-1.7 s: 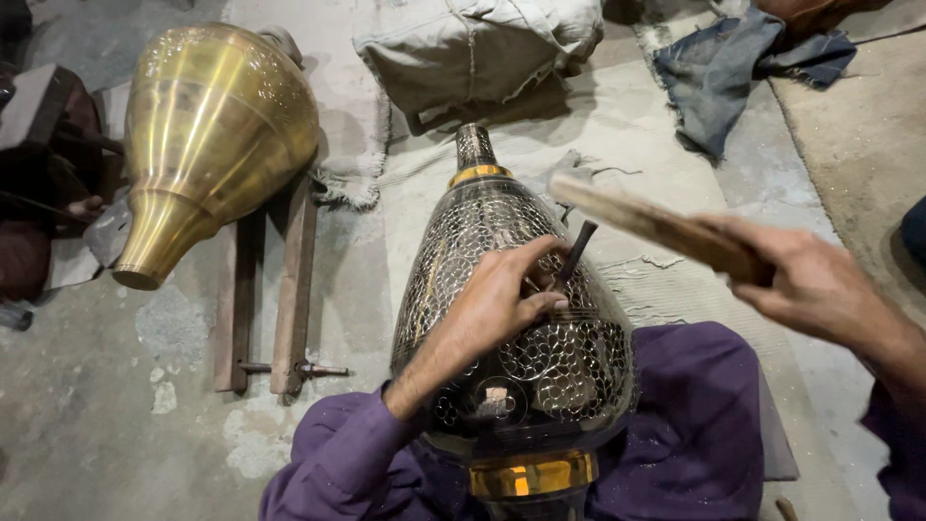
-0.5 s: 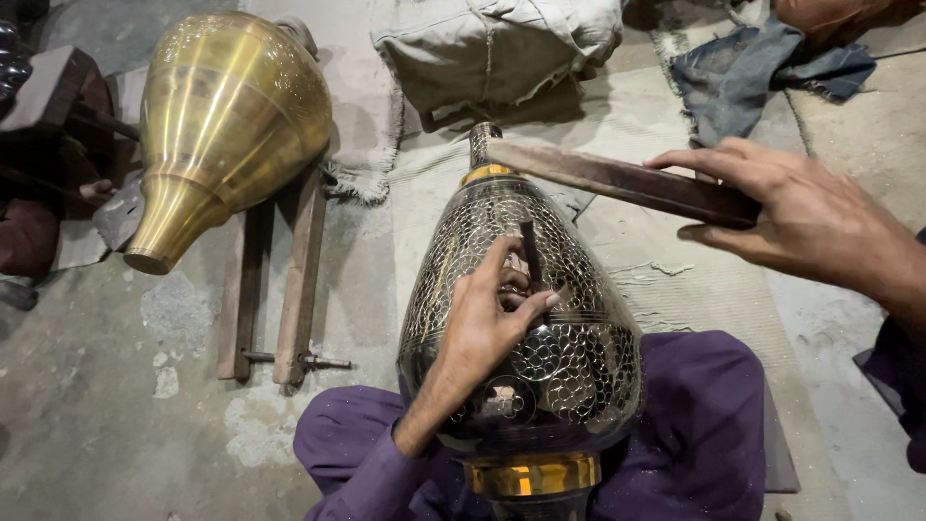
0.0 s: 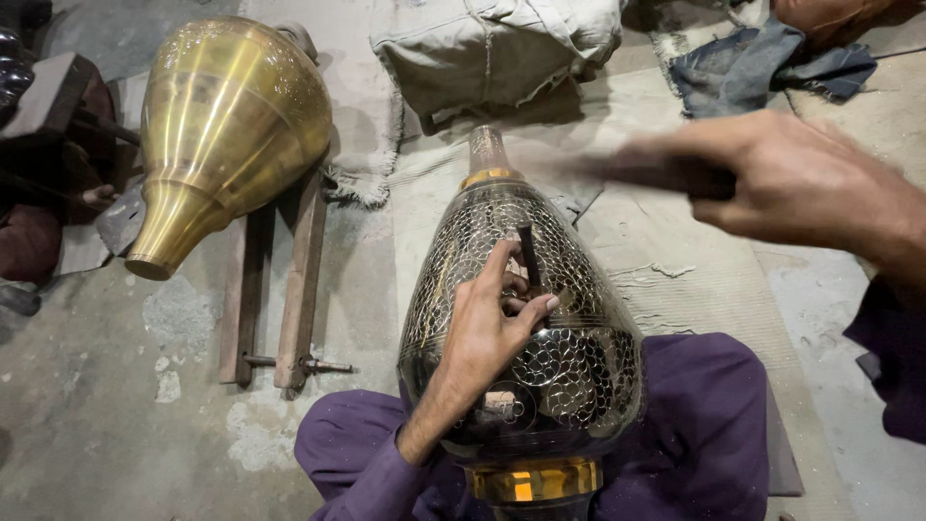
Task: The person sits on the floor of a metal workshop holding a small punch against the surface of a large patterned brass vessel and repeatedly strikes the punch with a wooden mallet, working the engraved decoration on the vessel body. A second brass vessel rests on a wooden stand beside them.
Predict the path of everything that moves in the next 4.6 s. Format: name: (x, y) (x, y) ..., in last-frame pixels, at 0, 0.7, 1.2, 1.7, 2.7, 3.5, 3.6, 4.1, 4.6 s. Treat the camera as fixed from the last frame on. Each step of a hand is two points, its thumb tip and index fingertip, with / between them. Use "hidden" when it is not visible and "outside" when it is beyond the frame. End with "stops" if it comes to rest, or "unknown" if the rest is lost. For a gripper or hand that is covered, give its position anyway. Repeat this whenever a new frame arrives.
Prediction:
dark metal punch: (530, 259) (555, 254) (571, 256) (547, 257) (627, 292) (629, 301) (620, 299) (578, 276) (604, 285)
flat wooden mallet stick: (622, 168) (638, 185) (667, 214) (643, 197) (715, 303) (774, 310) (711, 327) (750, 187) (730, 233)
left hand: (550, 296)/(525, 249) (560, 299)/(550, 248) (562, 303)/(568, 249) (555, 303)/(544, 252) (601, 331)/(624, 282) (599, 336)/(629, 292) (599, 327)/(622, 282) (577, 316)/(572, 266) (590, 324)/(599, 281)
right hand: (692, 204)/(637, 138) (749, 228)/(690, 170) (745, 262)/(703, 191) (735, 240)/(693, 183) (717, 389)/(736, 328) (739, 390)/(757, 328) (729, 394)/(743, 332) (745, 297)/(759, 214) (740, 329)/(736, 256)

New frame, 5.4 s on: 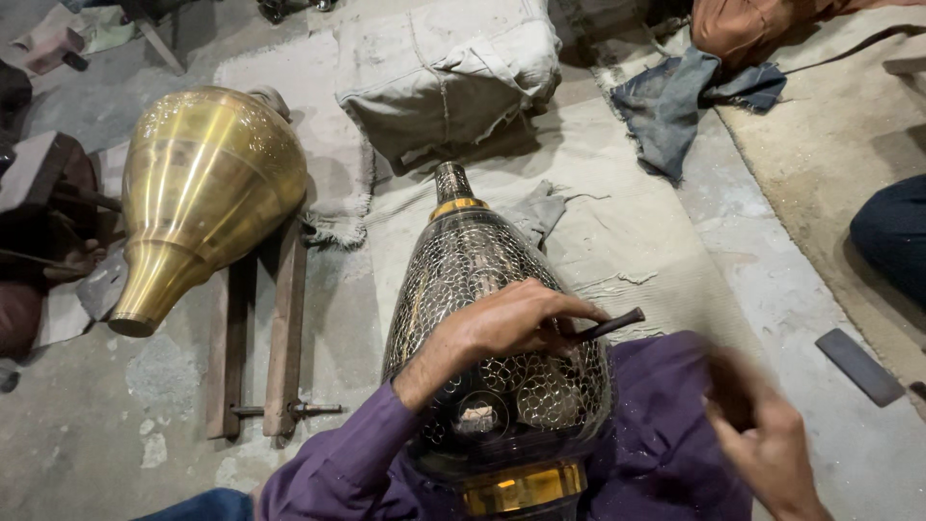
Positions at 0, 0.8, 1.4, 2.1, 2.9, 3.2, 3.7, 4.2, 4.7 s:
dark metal punch: (608, 327) (465, 288) (482, 297) (582, 332) (543, 296) (561, 306) (565, 313) (549, 301) (563, 312)
flat wooden mallet stick: (723, 369) (753, 436) (727, 304) (734, 329) (641, 367) (639, 356) (658, 309) (662, 289) (666, 288)
left hand: (572, 351)/(610, 315) (477, 327)/(464, 270) (489, 334)/(480, 279) (557, 366)/(589, 320) (528, 339)/(543, 282) (540, 347)/(560, 293) (544, 347)/(566, 296) (536, 336)/(550, 287) (542, 348)/(561, 297)
right hand: (702, 404)/(730, 355) (662, 440)/(679, 419) (687, 385)/(705, 381) (674, 401)/(692, 403) (683, 423)/(683, 374) (684, 412)/(676, 357) (704, 360)/(707, 308) (708, 347)/(696, 294) (687, 349)/(690, 295)

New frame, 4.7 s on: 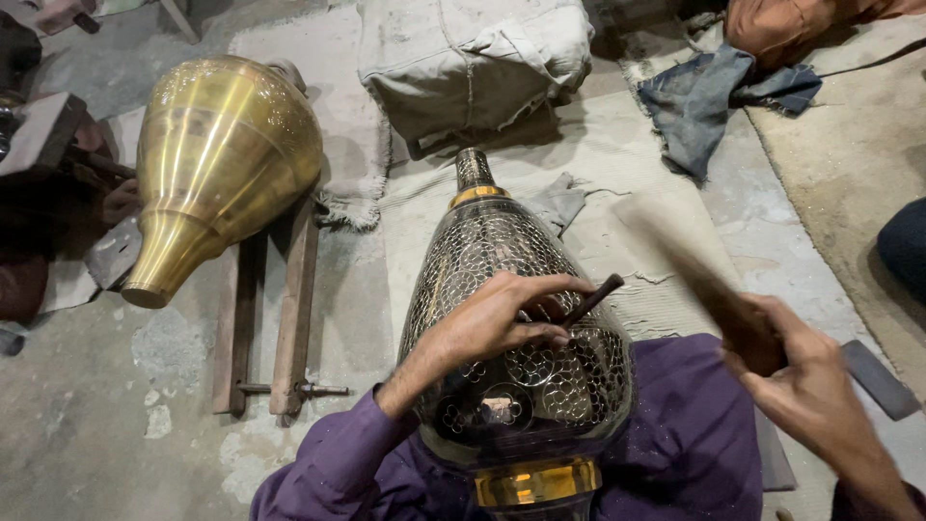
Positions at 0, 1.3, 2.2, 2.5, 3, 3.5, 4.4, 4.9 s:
dark metal punch: (592, 301) (566, 312) (537, 301) (536, 303) (577, 319) (560, 306) (547, 304) (594, 311)
flat wooden mallet stick: (700, 284) (661, 347) (619, 270) (650, 206) (701, 276) (682, 323) (662, 228) (656, 369)
left hand: (567, 338)/(591, 285) (549, 352)/(571, 296) (540, 343)/(535, 288) (538, 345)/(532, 291) (551, 355)/(579, 308) (547, 349)/(565, 294) (538, 339)/(547, 293) (569, 356)/(594, 298)
right hand: (718, 350)/(726, 293) (724, 406)/(703, 339) (701, 315)/(679, 261) (686, 294)/(679, 245) (720, 371)/(700, 313) (700, 388)/(708, 335) (695, 313)/(676, 247) (701, 425)/(692, 360)

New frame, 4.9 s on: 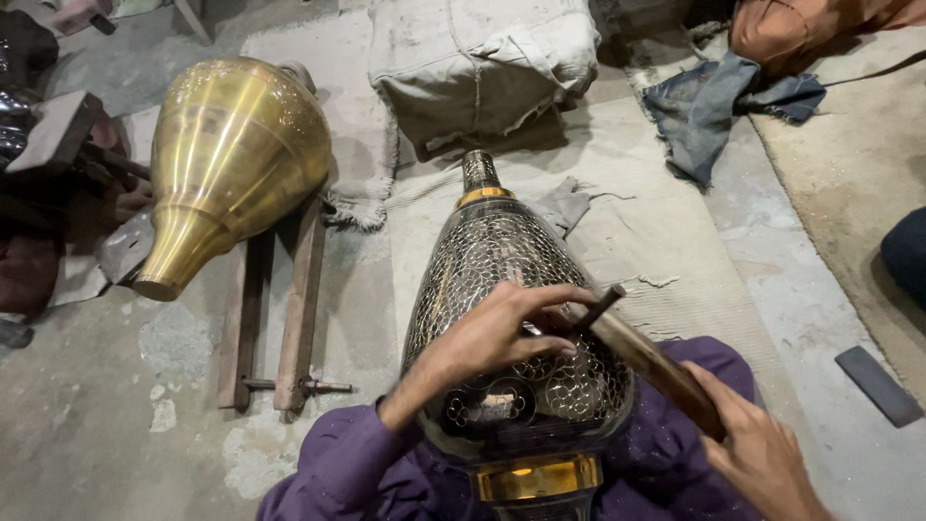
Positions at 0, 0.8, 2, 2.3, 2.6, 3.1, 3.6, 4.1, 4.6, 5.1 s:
dark metal punch: (598, 311) (623, 386) (587, 307) (587, 307) (606, 326) (618, 386) (620, 354) (621, 379) (524, 263) (546, 267)
flat wooden mallet stick: (658, 372) (748, 429) (742, 305) (712, 286) (688, 332) (752, 434) (723, 410) (709, 417) (726, 383) (707, 319)
left hand: (572, 355)/(598, 298) (581, 368)/(621, 378) (568, 345)/(584, 296) (569, 346)/(585, 299) (574, 357)/(605, 312) (574, 370)/(618, 376) (580, 342)/(630, 340) (579, 356)/(630, 362) (525, 307)/(528, 250) (533, 311)/(546, 257)
right hand: (702, 429)/(694, 364) (714, 447)/(735, 415) (735, 393)/(744, 334) (743, 381)/(731, 315) (737, 401)/(732, 347) (719, 444)/(738, 424) (722, 461)/(750, 421) (715, 444)/(753, 424) (688, 449)/(725, 397) (701, 402)/(715, 350)

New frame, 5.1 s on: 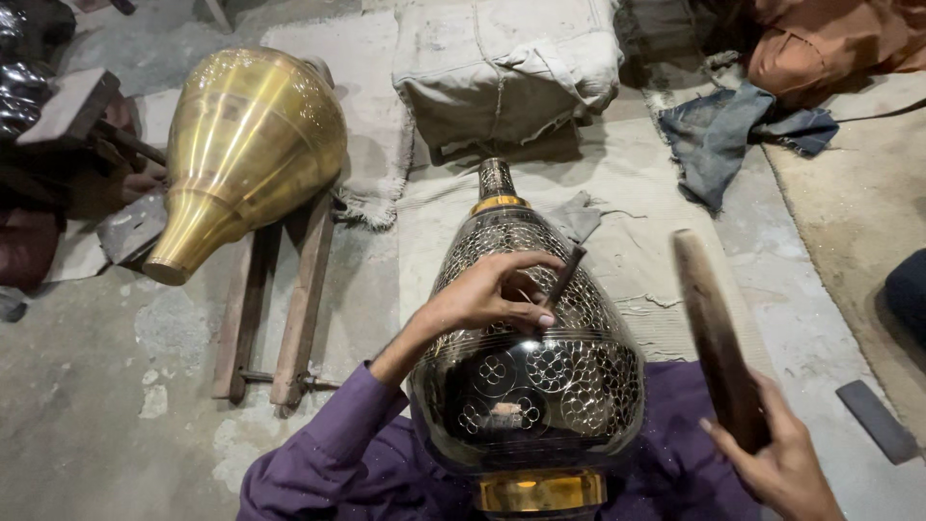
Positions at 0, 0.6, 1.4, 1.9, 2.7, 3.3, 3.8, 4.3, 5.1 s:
dark metal punch: (564, 278) (580, 297) (569, 294) (538, 284) (574, 304) (593, 330) (591, 364) (579, 325) (525, 293)
flat wooden mallet stick: (719, 343) (670, 329) (685, 261) (620, 204) (662, 324) (714, 338) (801, 393) (716, 306) (586, 247)
left hand: (549, 321)/(564, 268) (553, 332)/(581, 283) (550, 334)/(569, 282) (537, 326)/(537, 278) (554, 341)/(577, 289) (556, 352)/(593, 316) (547, 350)/(592, 349) (547, 347)/(582, 310) (527, 331)/(521, 280)
right hand: (709, 428)/(725, 375) (718, 396)/(714, 335) (714, 334)/(715, 269) (685, 281)/(666, 209) (721, 384)/(705, 323) (712, 381)/(730, 346) (710, 395)/(736, 377) (705, 361)/(698, 317) (663, 265)/(624, 220)

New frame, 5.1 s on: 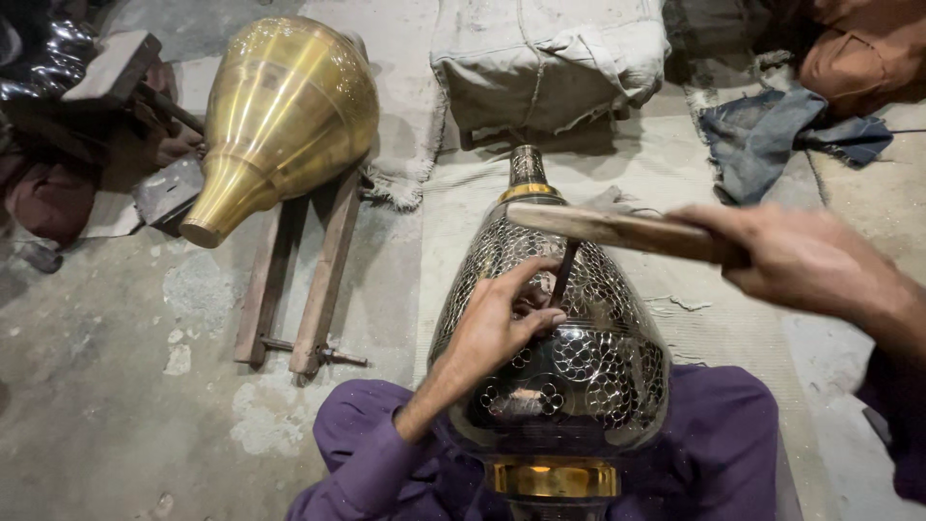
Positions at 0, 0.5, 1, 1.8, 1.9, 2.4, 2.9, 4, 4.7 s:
dark metal punch: (563, 275) (539, 273) (538, 273) (588, 285) (590, 292) (604, 303) (618, 323) (586, 295) (543, 291)
flat wooden mallet stick: (629, 233) (599, 135) (620, 161) (767, 233) (687, 285) (730, 302) (692, 321) (709, 263) (604, 241)
left hand: (562, 316)/(559, 261) (549, 310)/(532, 261) (550, 316)/(531, 266) (574, 326)/(589, 270) (574, 330)/(593, 275) (576, 335)/(610, 285) (577, 337)/(627, 303) (566, 333)/(587, 281) (549, 329)/(536, 278)
right hand: (714, 257)/(675, 206) (682, 222)/(647, 162) (726, 240)/(681, 198) (740, 332)/(772, 260) (748, 339)/(757, 273) (747, 363)/(757, 310) (727, 376)/(744, 340) (745, 330)/(751, 277) (708, 259)/(661, 214)

